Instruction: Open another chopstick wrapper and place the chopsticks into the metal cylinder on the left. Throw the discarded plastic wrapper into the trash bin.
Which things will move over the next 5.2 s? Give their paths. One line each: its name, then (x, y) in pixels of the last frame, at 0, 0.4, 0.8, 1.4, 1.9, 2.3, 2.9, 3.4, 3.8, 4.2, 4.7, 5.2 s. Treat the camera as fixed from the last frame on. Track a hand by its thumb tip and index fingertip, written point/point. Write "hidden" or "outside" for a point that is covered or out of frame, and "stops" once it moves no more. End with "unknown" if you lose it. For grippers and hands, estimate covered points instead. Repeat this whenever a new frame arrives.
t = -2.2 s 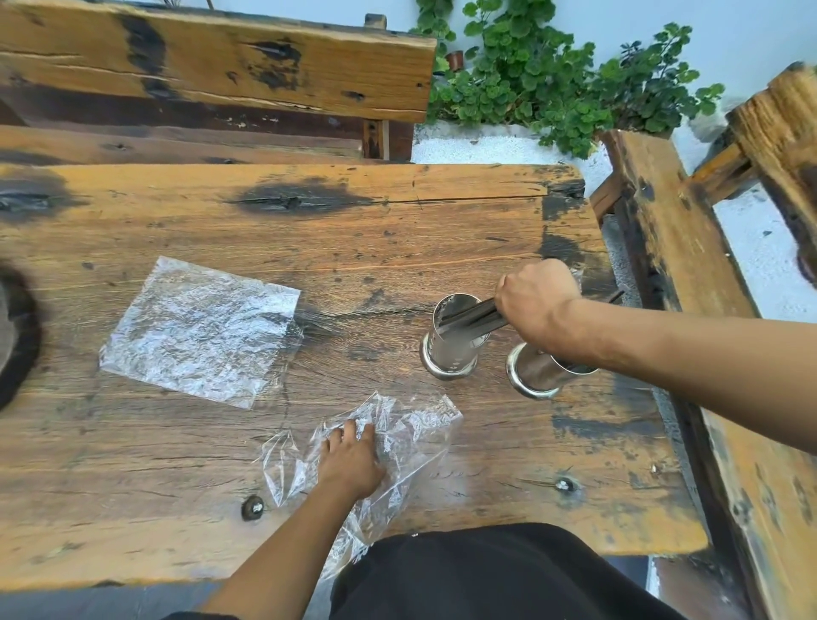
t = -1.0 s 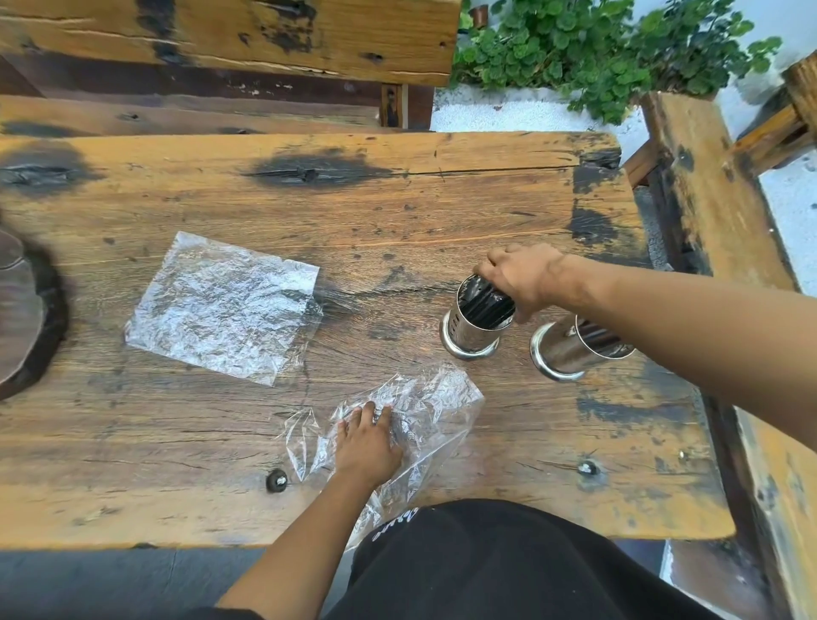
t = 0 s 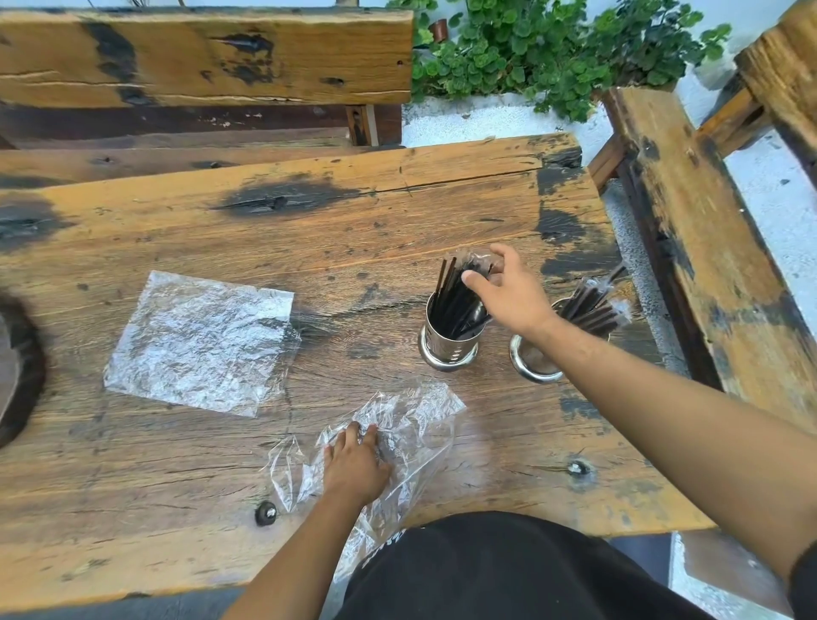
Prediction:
crumpled clear plastic wrapper: (373, 460) (373, 460) (373, 460) (397, 459) (402, 462) (391, 462) (397, 465) (443, 571) outside outside outside outside
crinkled translucent plastic wrapper: (202, 343) (202, 343) (202, 343) (202, 343) (202, 343) (205, 339) (216, 350) (296, 451) (420, 474) (537, 488) (675, 544) (716, 554)
left hand: (385, 454)/(372, 421) (387, 455)/(372, 420) (387, 460)/(372, 421) (410, 469)/(388, 428) (380, 432)/(373, 400) (260, 374)/(249, 355) (239, 382)/(235, 354) (291, 466)/(305, 458) (421, 504)/(426, 496) (578, 542)/(565, 521) (688, 578)/(692, 560) (709, 567)/(726, 575)
right hand: (467, 274)/(491, 245) (508, 333)/(517, 312) (473, 326)/(485, 323) (492, 370)/(487, 367) (401, 460)/(413, 441) (354, 481)/(395, 429) (382, 475)/(387, 455) (453, 564)/(444, 552) outside outside outside outside

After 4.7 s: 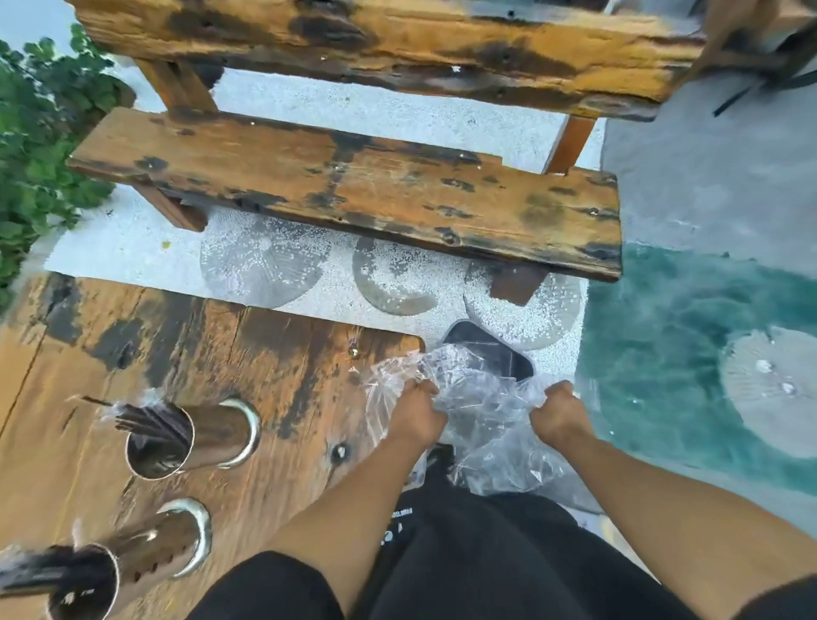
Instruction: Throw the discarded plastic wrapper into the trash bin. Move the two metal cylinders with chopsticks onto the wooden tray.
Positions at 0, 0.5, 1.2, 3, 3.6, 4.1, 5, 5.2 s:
crumpled clear plastic wrapper: (523, 441) (496, 369) (505, 371) (492, 359) (483, 359) (483, 359) hidden hidden
crinkled translucent plastic wrapper: (421, 399) (449, 348) (471, 359) (483, 350) (469, 356) (469, 356) hidden hidden
left hand: (440, 412)/(436, 392) (449, 376)/(462, 360) (479, 357)/(481, 362) (478, 364)/(476, 371) (473, 350)/(472, 360) (440, 367)/(446, 377) (350, 532)/(363, 528) (317, 574)/(327, 570)
right hand: (542, 412)/(555, 393) (518, 375)/(515, 360) (502, 371)/(500, 365) (496, 381)/(495, 386) (489, 380)/(488, 389) (477, 385)/(477, 393) (412, 451)/(427, 457) (374, 465)/(387, 469)

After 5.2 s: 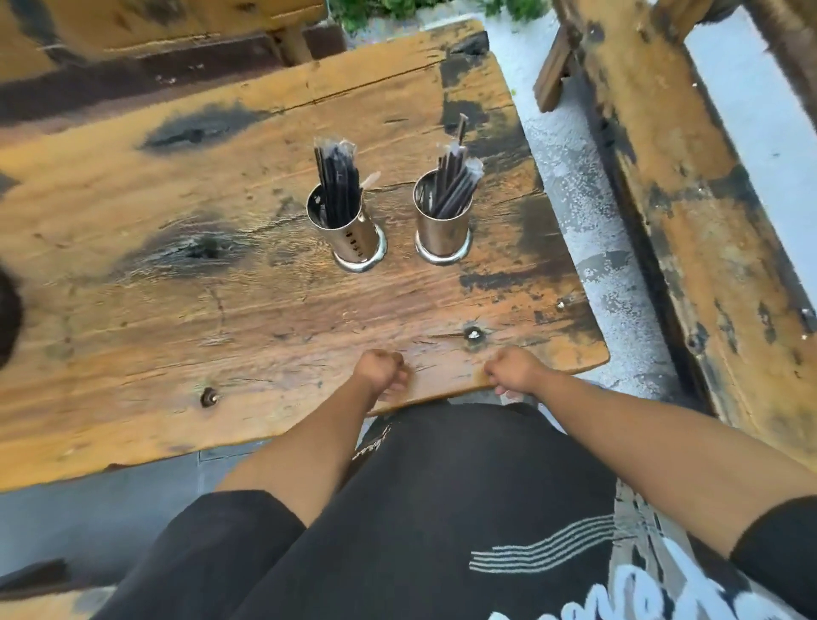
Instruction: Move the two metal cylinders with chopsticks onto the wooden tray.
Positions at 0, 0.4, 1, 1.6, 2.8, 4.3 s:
bundle of black chopsticks: (338, 183) (338, 183) (338, 183) (338, 183) (207, 420) outside
perforated metal cylinder: (347, 230) (347, 230) (345, 231) (342, 226) (248, 438) outside
metal cylinder with brown chopsticks: (443, 220) (443, 220) (445, 219) (439, 206) (330, 356) outside
left hand: (395, 359)/(401, 366) (356, 327)/(360, 328) (363, 253)/(317, 238) (364, 246)/(330, 219) (285, 430)/(232, 440) outside
right hand: (487, 367)/(489, 379) (461, 318)/(461, 323) (432, 257)/(472, 224) (419, 239)/(455, 209) (337, 398)/(333, 343) (13, 529)/(25, 491)

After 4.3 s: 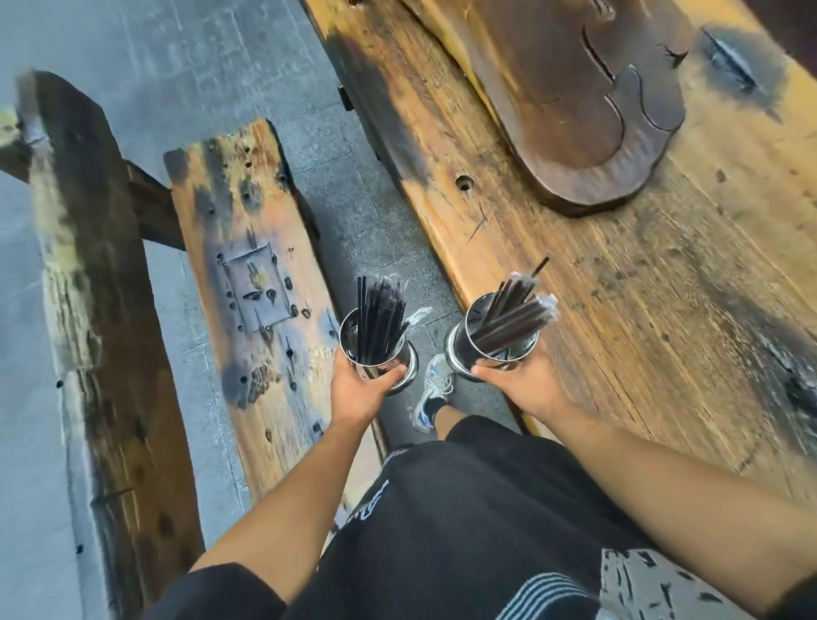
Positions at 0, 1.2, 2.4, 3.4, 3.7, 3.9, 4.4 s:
bundle of black chopsticks: (379, 320) outside outside stops
perforated metal cylinder: (378, 349) (422, 16) outside outside stops
metal cylinder with brown chopsticks: (492, 337) (502, 58) (549, 23) stops
left hand: (407, 372)/(371, 345) (428, 48)/(422, 17) outside (440, 47)/(442, 51) (438, 92)/(435, 102) (438, 124)/(433, 133) (455, 187)/(448, 184)
right hand: (471, 368)/(490, 341) (466, 85)/(499, 87) (512, 35)/(547, 62) (490, 119)/(495, 120) (468, 164)/(462, 162) (459, 201)/(452, 205) (443, 273)/(431, 270)

